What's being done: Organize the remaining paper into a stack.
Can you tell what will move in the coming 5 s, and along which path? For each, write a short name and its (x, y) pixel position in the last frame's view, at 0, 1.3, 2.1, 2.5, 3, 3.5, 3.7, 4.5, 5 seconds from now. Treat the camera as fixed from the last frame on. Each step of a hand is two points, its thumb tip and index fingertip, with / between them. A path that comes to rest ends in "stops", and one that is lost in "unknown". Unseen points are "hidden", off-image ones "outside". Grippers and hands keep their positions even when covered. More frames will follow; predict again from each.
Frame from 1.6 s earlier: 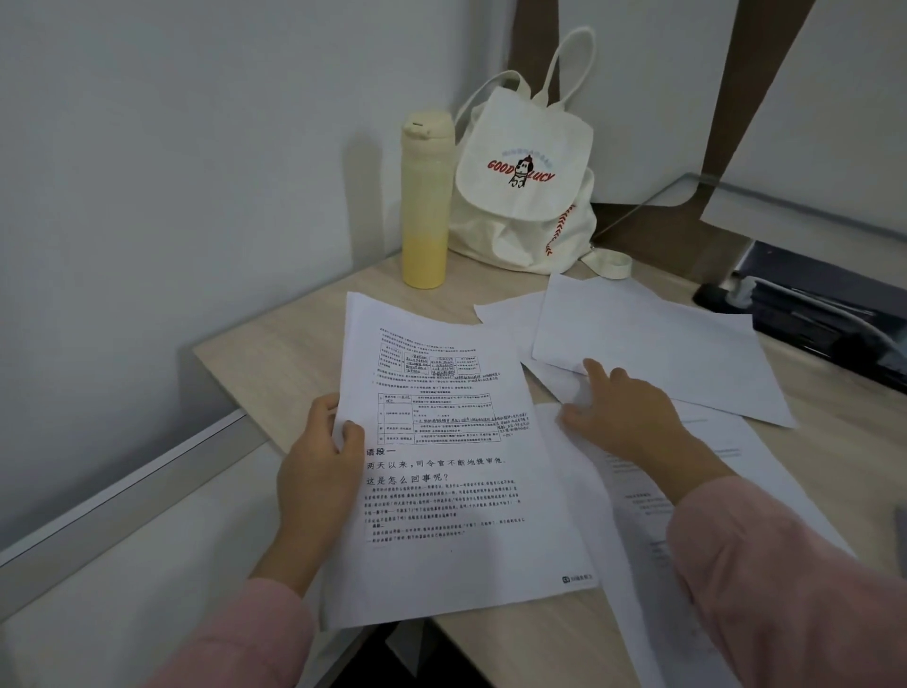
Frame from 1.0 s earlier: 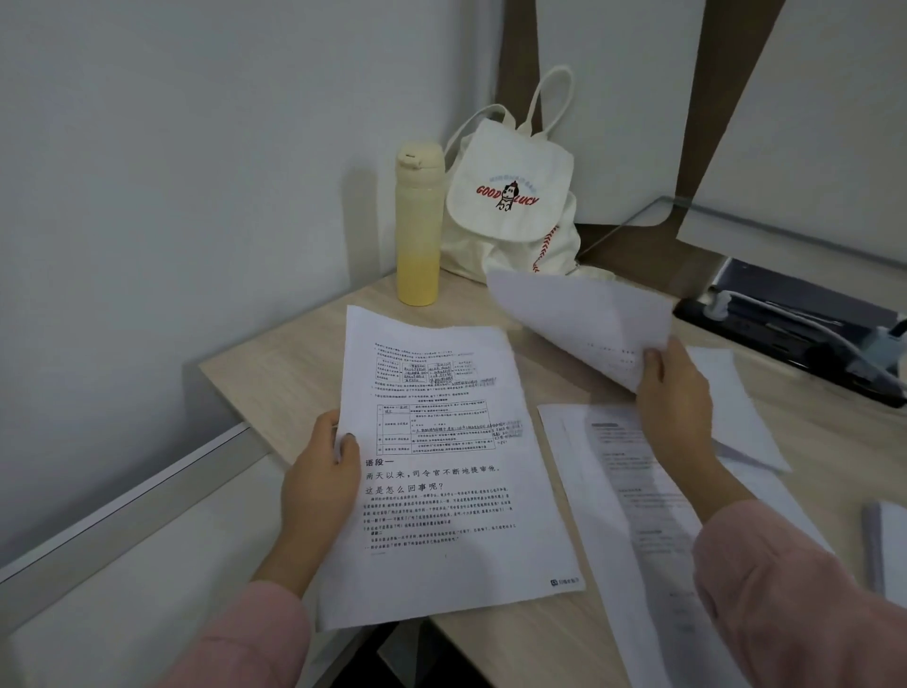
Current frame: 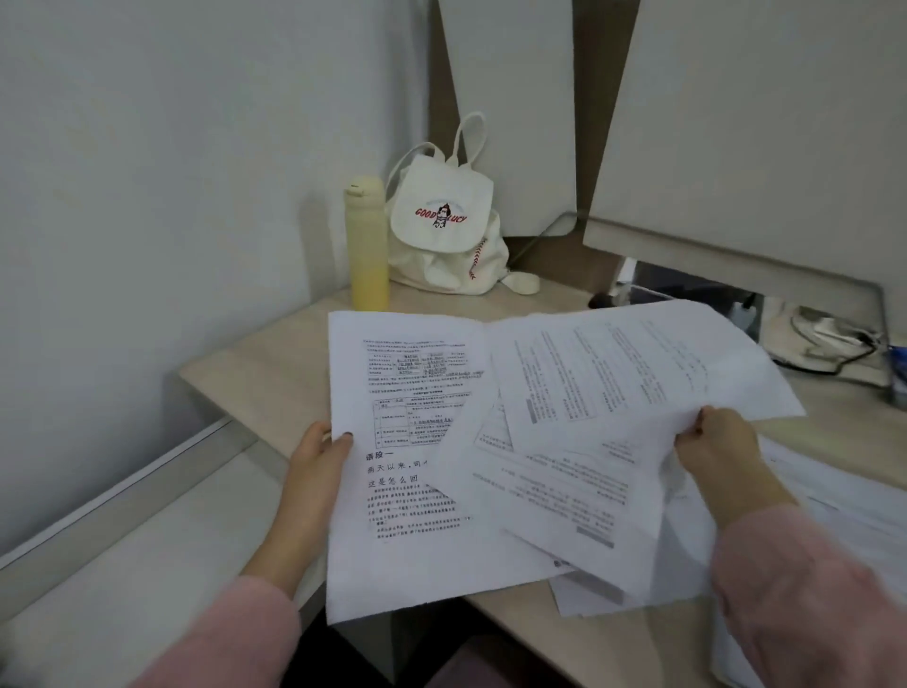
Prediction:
sheaf of printed papers: (418, 465) (446, 501) (372, 503) (441, 496) (450, 490) (453, 483) (453, 483) (434, 483) (432, 494)
bunch of loose printed sheets: (595, 411) (560, 410) (465, 466) (471, 461) (456, 474) (456, 461) (456, 462) hidden hidden
printed sheet with text boxes: (666, 546) (666, 546) (666, 546) (666, 546) (604, 474) (586, 423) (598, 366) (435, 459) (408, 488)
densely printed sheet: hidden hidden hidden hidden hidden hidden hidden (588, 440) (568, 457)
left hand: (352, 433)/(360, 430) (374, 457)/(380, 441) (372, 437)/(377, 435) (385, 460)/(383, 441) (374, 469)/(385, 443) (380, 461)/(380, 438) (375, 462)/(375, 439) (364, 420)/(369, 437) (356, 468)/(361, 444)
right hand: (691, 411)/(699, 402) (644, 450)/(628, 427) (429, 450)/(420, 463) (549, 472)/(540, 444) (630, 454)/(680, 431) (626, 375)/(623, 383) (684, 333)/(672, 334) (535, 420)/(515, 409) (592, 453)/(628, 448)

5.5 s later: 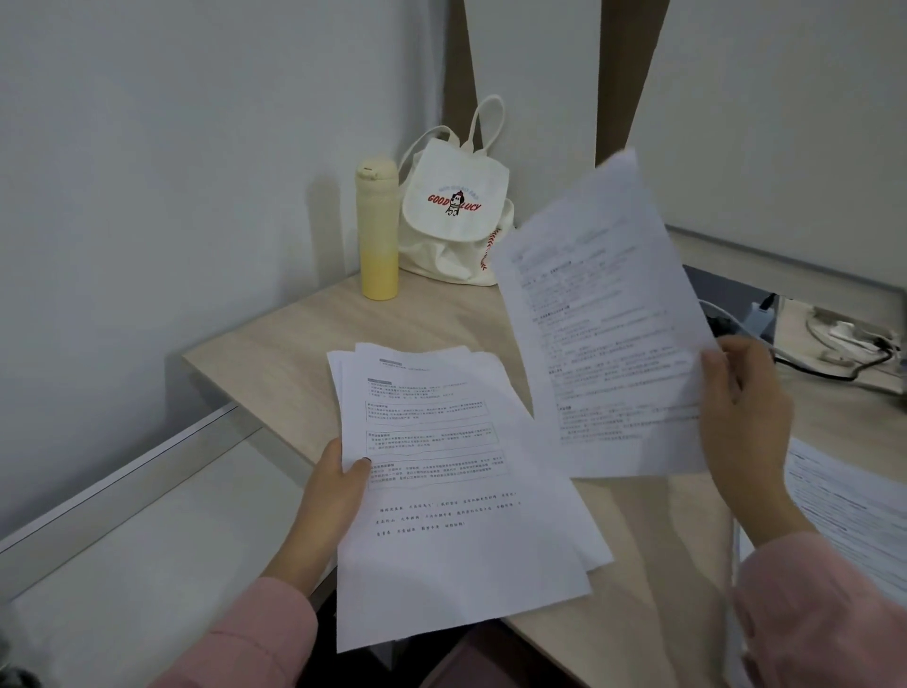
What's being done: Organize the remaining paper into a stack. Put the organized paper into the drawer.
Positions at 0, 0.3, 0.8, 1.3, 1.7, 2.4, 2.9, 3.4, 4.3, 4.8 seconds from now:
sheaf of printed papers: (446, 485) (447, 485) (429, 491) (457, 487) (468, 457) (573, 363) (586, 390) (783, 495) (827, 595) (655, 548)
printed sheet with text boxes: (446, 489) (446, 489) (405, 510) (373, 518) hidden hidden hidden hidden hidden hidden
densely printed sheet: (609, 333) (603, 261) (519, 436) (488, 465) (467, 457) hidden hidden hidden hidden hidden
thick stack of printed papers: (850, 532) (850, 532) (850, 532) (850, 532) (850, 532) (850, 532) (850, 532) (850, 532) (850, 532) outside
left hand: (366, 453)/(371, 433) (368, 452)/(371, 435) (372, 449)/(375, 436) (363, 436)/(377, 436) (403, 428)/(397, 390) (499, 356)/(500, 329) (501, 433)/(499, 388) (680, 446)/(679, 429) (739, 520)/(743, 488) (567, 485)/(563, 457)
right hand: (714, 347)/(703, 344) (732, 308)/(721, 308) (615, 424)/(600, 428) (577, 464)/(556, 467) (548, 443)/(563, 427) (655, 391)/(653, 358) (665, 444)/(653, 414) outside/(896, 547) outside (722, 560)/(713, 509)

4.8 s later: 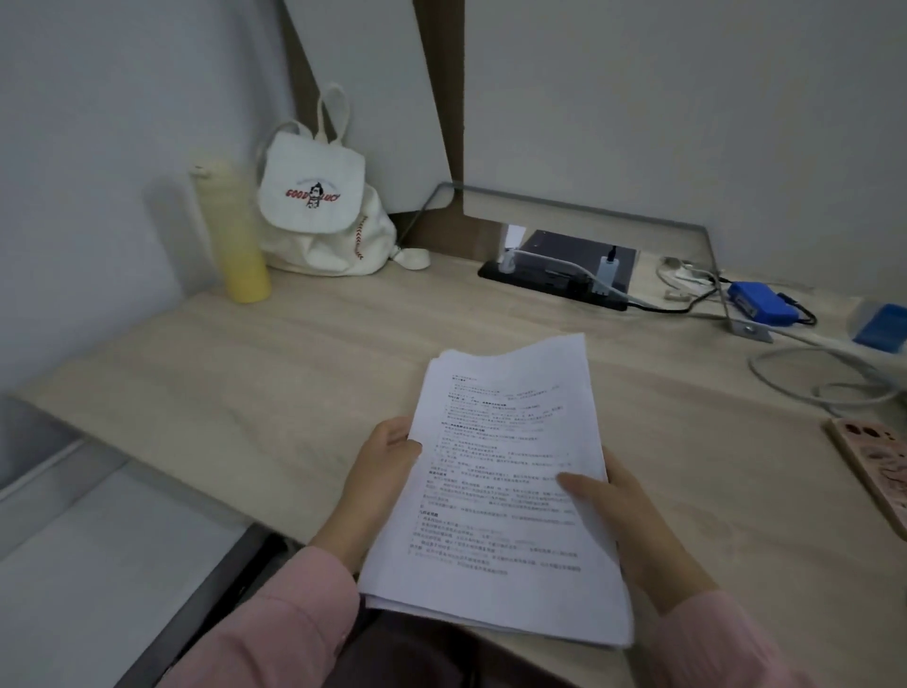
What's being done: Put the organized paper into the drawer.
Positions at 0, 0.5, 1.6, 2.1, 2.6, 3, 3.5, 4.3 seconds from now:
sheaf of printed papers: (503, 482) (495, 318) (495, 332) (492, 344) (500, 319) (485, 340) (486, 345) (523, 339)
thick stack of printed papers: (500, 492) (514, 298) hidden hidden hidden hidden hidden hidden
left hand: (421, 443)/(421, 419) (403, 318)/(394, 282) (392, 128)/(378, 119) (417, 347)/(412, 316) (412, 319)/(416, 283) (395, 246)/(308, 174) (567, 225)/(580, 136) (373, 281)/(389, 274)
right hand: (555, 479)/(551, 438) (570, 359)/(555, 331) (555, 349)/(543, 324) (569, 341)/(561, 322) (561, 332)/(557, 312) (544, 364)/(535, 345) (555, 355)/(535, 336) (664, 353)/(646, 327)

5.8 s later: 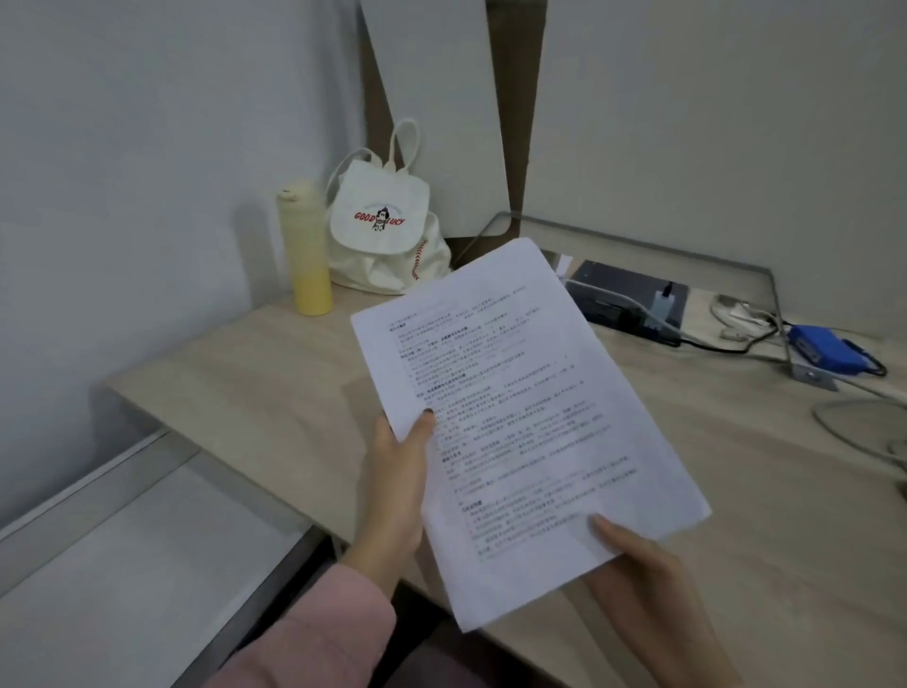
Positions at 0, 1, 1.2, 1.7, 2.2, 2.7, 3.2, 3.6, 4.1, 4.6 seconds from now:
sheaf of printed papers: (513, 418) (65, 653) (21, 685) (135, 567) (142, 570) (132, 570) (128, 571) (89, 568) (89, 568) hidden
white desk drawer: (142, 567) (142, 567) (142, 567) (142, 567) (142, 567) (142, 567) (142, 567) (142, 567) (18, 604) (182, 486)
left hand: (431, 408)/(424, 385) outside outside (35, 534)/(35, 522) (46, 597)/outside (12, 585)/(10, 620) (4, 585)/(10, 603) outside outside (220, 434)/(212, 447)
right hand: (580, 516)/(565, 464) (186, 592)/(174, 573) (129, 656)/(105, 641) (162, 618)/(158, 593) (158, 635)/(153, 615) (186, 569)/(181, 562) (203, 562)/(201, 555) (181, 514)/(152, 512) (254, 479)/(256, 453) (271, 468)/(262, 454)

